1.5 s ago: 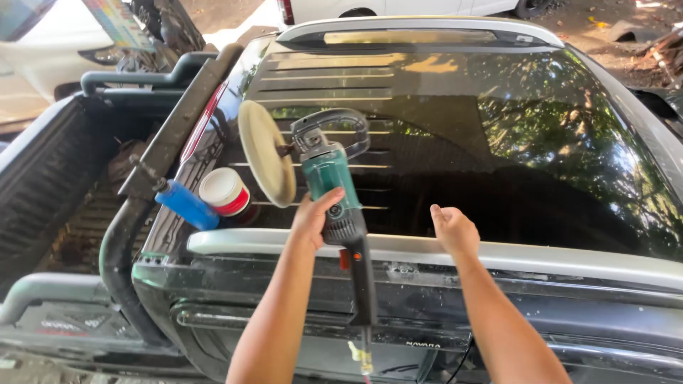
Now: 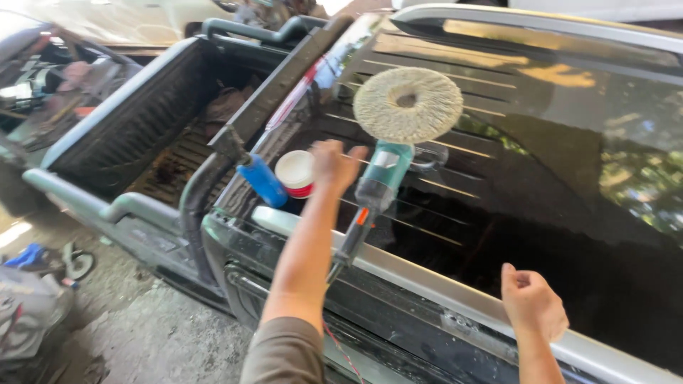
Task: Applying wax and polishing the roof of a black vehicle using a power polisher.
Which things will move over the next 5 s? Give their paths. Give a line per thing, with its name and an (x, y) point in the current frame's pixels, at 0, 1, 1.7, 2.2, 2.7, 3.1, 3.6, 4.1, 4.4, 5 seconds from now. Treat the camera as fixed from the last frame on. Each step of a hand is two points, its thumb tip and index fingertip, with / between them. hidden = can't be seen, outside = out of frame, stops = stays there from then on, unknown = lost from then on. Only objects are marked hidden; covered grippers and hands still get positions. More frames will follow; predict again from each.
white wax tub with red label: (299, 179) (311, 180) outside outside outside outside outside outside outside outside
round white tub lid: (296, 167) (309, 168) outside outside outside outside outside outside outside outside
left hand: (364, 152)/(341, 151) (324, 186)/(309, 146) outside/(348, 354) outside outside outside outside outside outside outside
right hand: (508, 268)/(514, 281) (508, 269)/(517, 282) (524, 276)/(522, 269) unknown

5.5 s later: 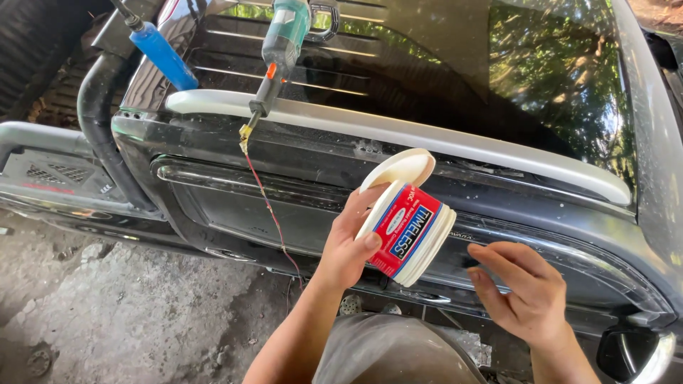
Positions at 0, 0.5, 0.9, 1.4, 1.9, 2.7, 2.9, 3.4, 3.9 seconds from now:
white wax tub with red label: (408, 233) (392, 217) (398, 218) (411, 211) (447, 146) (423, 90) (419, 92) (414, 100) (412, 104)
round white tub lid: (398, 172) (382, 171) (378, 174) (398, 168) (430, 109) (402, 68) (399, 70) (395, 79) (393, 84)
left hand: (374, 238)/(390, 187) (358, 199)/(376, 181) (374, 203)/(376, 181) (391, 196)/(394, 176) (429, 139)/(424, 118) (431, 94)/(396, 76) (426, 95)/(393, 77) (418, 106)/(392, 89) (416, 108)/(387, 94)
right hand: (470, 269)/(472, 251) (429, 262)/(426, 228) (427, 256)/(430, 215) (429, 251)/(435, 228) (513, 248)/(495, 230) (587, 167)/(584, 158) (585, 175)/(582, 164) (554, 164)/(555, 156) (576, 141)/(582, 134)

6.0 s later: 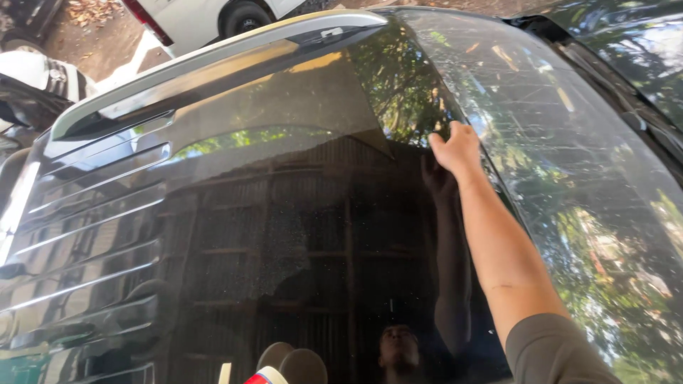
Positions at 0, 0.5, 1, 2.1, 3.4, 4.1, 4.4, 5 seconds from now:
right hand: (433, 135)/(452, 125) (378, 154)/(401, 142) (388, 192)/(404, 171) (417, 320)/(429, 279) outside outside outside outside

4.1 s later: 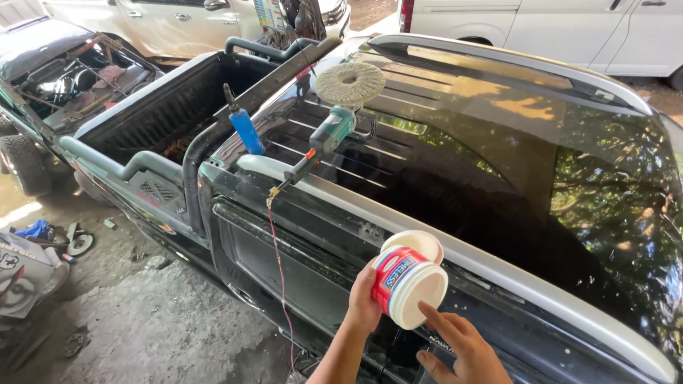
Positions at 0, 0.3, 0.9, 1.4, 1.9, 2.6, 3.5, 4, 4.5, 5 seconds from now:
white wax tub with red label: (409, 286) (392, 291) (387, 298) (376, 285) (395, 305) (434, 317) (433, 201) (419, 187) (402, 189) (401, 193)
round white tub lid: (413, 245) (410, 250) (401, 254) (402, 246) (408, 259) (440, 267) (409, 182) (397, 171) (385, 174) (386, 178)
left hand: (366, 266)/(390, 254) (343, 269)/(381, 257) (342, 286)/(388, 256) (330, 262)/(369, 257) (354, 295)/(396, 267) (399, 309)/(429, 277) (428, 202)/(410, 186) (417, 195)/(400, 177) (403, 194)/(383, 178) (404, 198)/(385, 179)
right hand: (423, 355)/(424, 301) (424, 363)/(428, 306) (415, 376)/(412, 315) (384, 371)/(383, 307) (363, 368)/(370, 349) (442, 375)/(409, 367) unknown

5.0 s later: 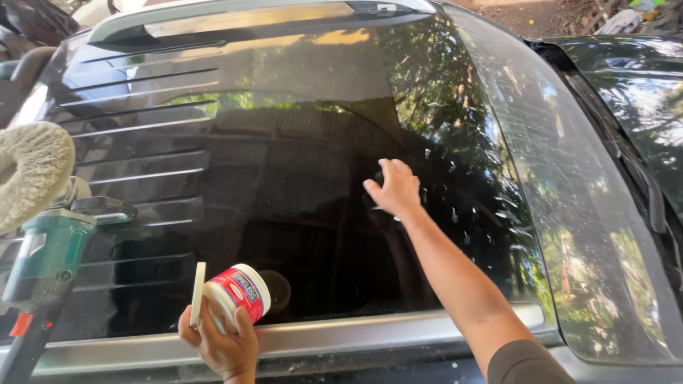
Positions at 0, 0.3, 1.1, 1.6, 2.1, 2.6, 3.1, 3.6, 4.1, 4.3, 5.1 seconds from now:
white wax tub with red label: (235, 298) (241, 300) (246, 290) (258, 311) (249, 298) (239, 293) (242, 297) (247, 295) (246, 295) (247, 295) (237, 295)
round white tub lid: (197, 293) (202, 298) (208, 287) (217, 309) (208, 295) (199, 291) (201, 296) (206, 293) (205, 292) (206, 292) (198, 292)
left hand: (242, 304)/(200, 294) (244, 311)/(202, 300) (260, 319)/(236, 302) (260, 328)/(208, 318) (259, 314)/(231, 306) (247, 321)/(221, 310) (246, 314)/(201, 304) (253, 313)/(203, 301) (254, 311)/(207, 299) (254, 306)/(208, 297) (239, 307)/(200, 294)
right hand: (360, 188)/(371, 167) (360, 157)/(372, 139) (317, 112)/(333, 99) (236, 140)/(248, 119) (255, 157)/(258, 144) (311, 151)/(315, 136) (331, 158)/(342, 137) (254, 172)/(269, 150) (263, 202)/(272, 181) (300, 191)/(308, 169) (330, 217)/(341, 205)

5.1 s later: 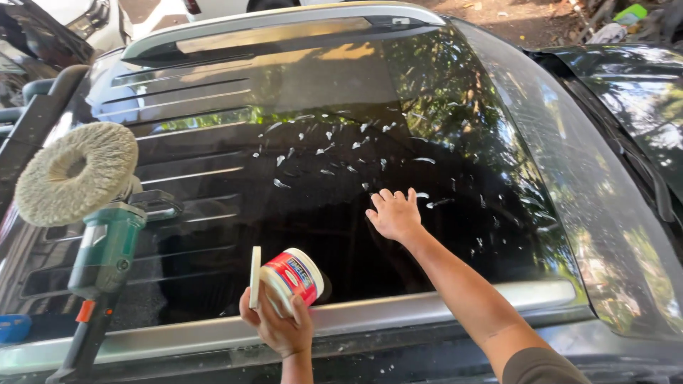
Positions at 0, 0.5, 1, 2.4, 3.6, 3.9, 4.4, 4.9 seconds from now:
white wax tub with red label: (290, 281) (283, 287) outside outside (207, 299) (205, 299) (210, 297) (213, 296)
round white tub lid: (255, 277) (250, 279) outside outside (166, 296) (165, 295) (170, 293) (173, 291)
left hand: (294, 291)/(255, 280) (270, 304)/(249, 286) outside outside (203, 312)/(175, 297) (203, 311)/(172, 298) (205, 311)/(175, 299) (210, 311)/(179, 297)
right hand: (368, 212)/(376, 201) (377, 291)/(380, 268) outside outside (394, 238)/(415, 212) (340, 248)/(354, 217) (281, 236)/(292, 201) (247, 204)/(264, 190)

